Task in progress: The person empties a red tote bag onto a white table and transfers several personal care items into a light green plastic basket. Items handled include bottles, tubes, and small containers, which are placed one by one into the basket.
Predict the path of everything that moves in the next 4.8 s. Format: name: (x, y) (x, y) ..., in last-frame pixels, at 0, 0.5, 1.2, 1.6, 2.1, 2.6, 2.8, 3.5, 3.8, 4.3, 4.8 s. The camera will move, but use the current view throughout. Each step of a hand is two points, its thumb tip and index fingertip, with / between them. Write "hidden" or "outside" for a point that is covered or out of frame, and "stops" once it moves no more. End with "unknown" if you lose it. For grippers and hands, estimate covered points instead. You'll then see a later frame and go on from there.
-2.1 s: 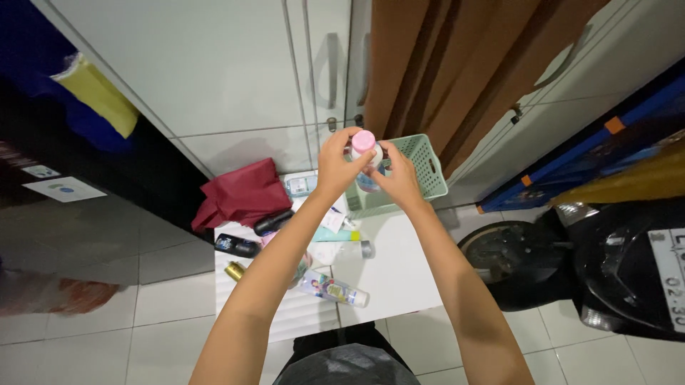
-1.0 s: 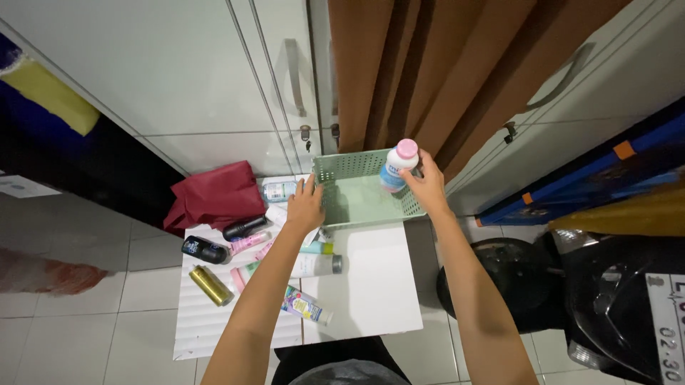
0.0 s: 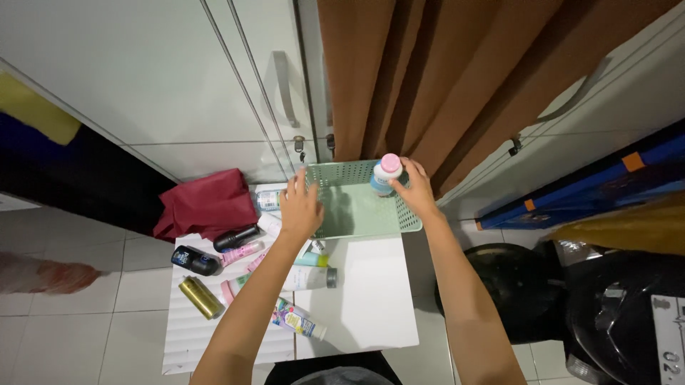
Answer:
left hand: (318, 205)/(314, 187) (368, 189)/(374, 158) (380, 189)/(386, 161) (380, 190)/(384, 163) (372, 193)/(376, 166) (363, 205)/(365, 175) (355, 210)/(356, 179) (300, 226)/(299, 194) (267, 237)/(265, 206) (230, 275)/(227, 242) (226, 300)/(221, 269)
right hand: (390, 181)/(399, 162) (390, 179)/(398, 158) (392, 180)/(401, 160) (392, 182)/(400, 154) (395, 182)/(406, 152) (394, 187)/(405, 159) (389, 190)/(401, 162) (338, 204)/(345, 177) (305, 216)/(309, 190) (263, 258)/(263, 231) (249, 290)/(248, 266)

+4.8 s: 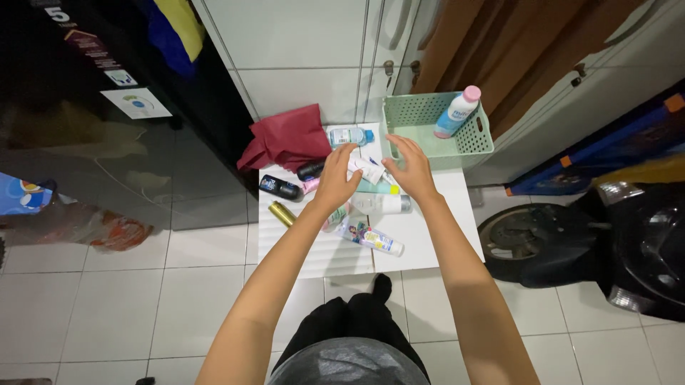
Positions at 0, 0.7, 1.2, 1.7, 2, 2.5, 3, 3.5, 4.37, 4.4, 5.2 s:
white tube with silver cap: (380, 203) (380, 203) (380, 203) (380, 203) (380, 203) (369, 211) (370, 206) (378, 193) (375, 154) (375, 154) (375, 138)
left hand: (361, 171)/(357, 145) (363, 195)/(358, 172) (366, 204)/(359, 182) (369, 212)/(361, 193) (366, 216)/(356, 199) (365, 219)/(354, 203) (365, 216)/(354, 200) (367, 205)/(357, 192) (367, 161)/(362, 165) (368, 159)/(363, 163) (374, 142)/(363, 133)
right hand: (384, 160)/(386, 138) (384, 193)/(382, 170) (389, 206)/(386, 185) (391, 214)/(390, 193) (393, 219)/(393, 198) (395, 216)/(395, 197) (399, 210)/(398, 191) (404, 199)/(405, 181) (400, 175)/(410, 154) (400, 175)/(410, 154) (393, 176)/(405, 143)

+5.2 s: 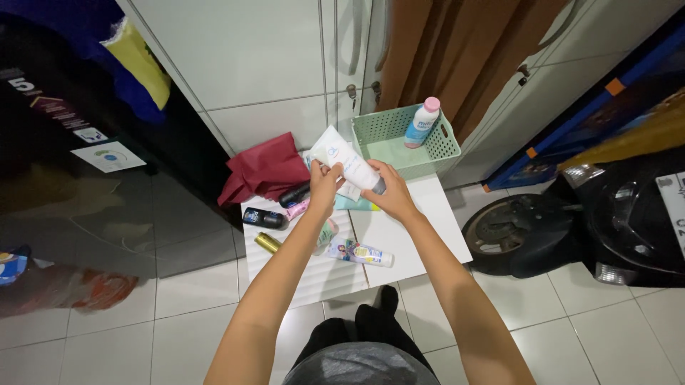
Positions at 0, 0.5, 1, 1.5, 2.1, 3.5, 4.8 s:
white tube with silver cap: (347, 160) (369, 140) (398, 119) (414, 116) (433, 120) (430, 134) (429, 136)
left hand: (340, 165)/(330, 158) (370, 141)/(361, 132) (399, 118)/(393, 106) (417, 115)/(411, 104) (435, 118)/(431, 108) (432, 127)/(428, 120) (434, 126)/(428, 120)
right hand: (361, 194)/(368, 162) (383, 149)/(386, 135) (413, 107)/(413, 95) (432, 98)/(434, 85) (454, 99)/(456, 91) (451, 114)/(452, 108) (450, 117)/(451, 107)

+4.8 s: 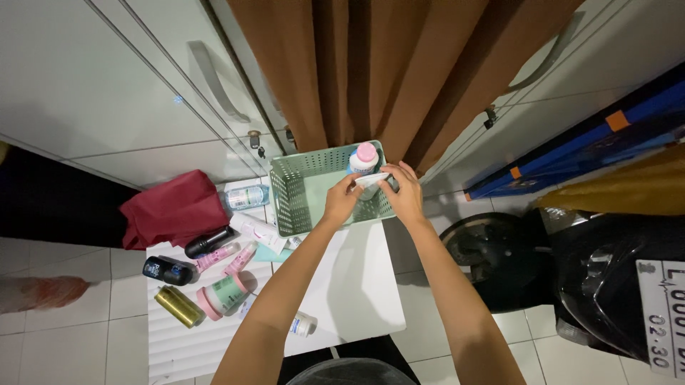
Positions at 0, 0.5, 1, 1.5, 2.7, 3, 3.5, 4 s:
left hand: (362, 188)/(359, 176) (358, 190)/(353, 175) (349, 196)/(346, 174) (321, 201)/(320, 176) (190, 252)/(185, 226) (168, 269)/(160, 243) (153, 297)/(147, 268) (161, 304)/(158, 275)
right hand: (380, 182)/(382, 170) (381, 184)/(384, 168) (380, 185)/(382, 170) (362, 187)/(362, 173) (248, 228)/(241, 209) (218, 252)/(212, 233) (203, 284)/(199, 265) (211, 290)/(210, 271)

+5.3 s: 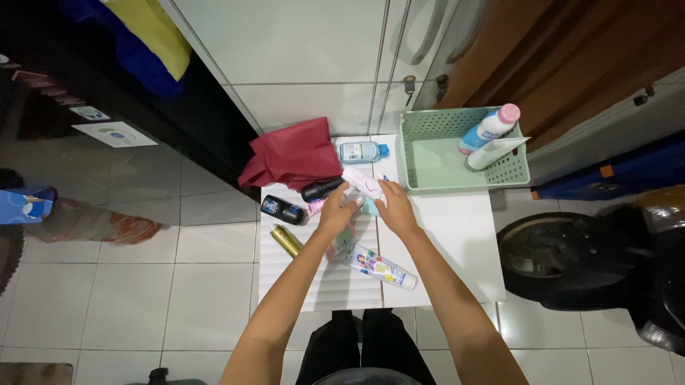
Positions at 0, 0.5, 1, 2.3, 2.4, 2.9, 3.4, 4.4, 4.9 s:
white tube with pink swirl: (363, 184) (358, 181) (358, 183) (360, 174) (361, 174) (367, 176) (380, 179) (440, 163) (470, 146)
left hand: (354, 204)/(347, 185) (352, 195)/(345, 179) (349, 194)/(342, 177) (351, 196)/(341, 180) (355, 195)/(345, 180) (370, 186)/(365, 182) (380, 187)/(376, 184) (447, 169)/(435, 157) (473, 153)/(465, 147)
right hand: (377, 201)/(379, 182) (369, 198)/(371, 175) (367, 199)/(372, 176) (365, 197)/(374, 172) (366, 197)/(374, 173) (374, 206)/(383, 178) (383, 216)/(399, 185) (476, 188)/(475, 179) (520, 156)/(518, 150)

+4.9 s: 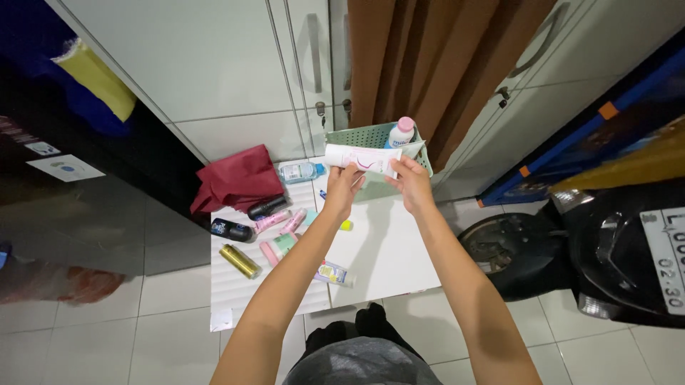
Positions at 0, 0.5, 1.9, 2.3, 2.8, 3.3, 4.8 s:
white tube with pink swirl: (364, 159) (389, 144) (422, 156) (421, 161) (416, 164) stops
left hand: (355, 163)/(351, 160) (366, 159)/(358, 155) (409, 168)/(409, 151) (413, 173)/(412, 157) (415, 174)/(411, 163) (415, 173)/(408, 165) (407, 170)/(403, 158)
right hand: (391, 160)/(390, 156) (416, 138)/(414, 134) (428, 146)/(425, 141) (425, 153)/(424, 151) (420, 160)/(421, 159) (417, 162)/(417, 162) (423, 161)/(416, 155)

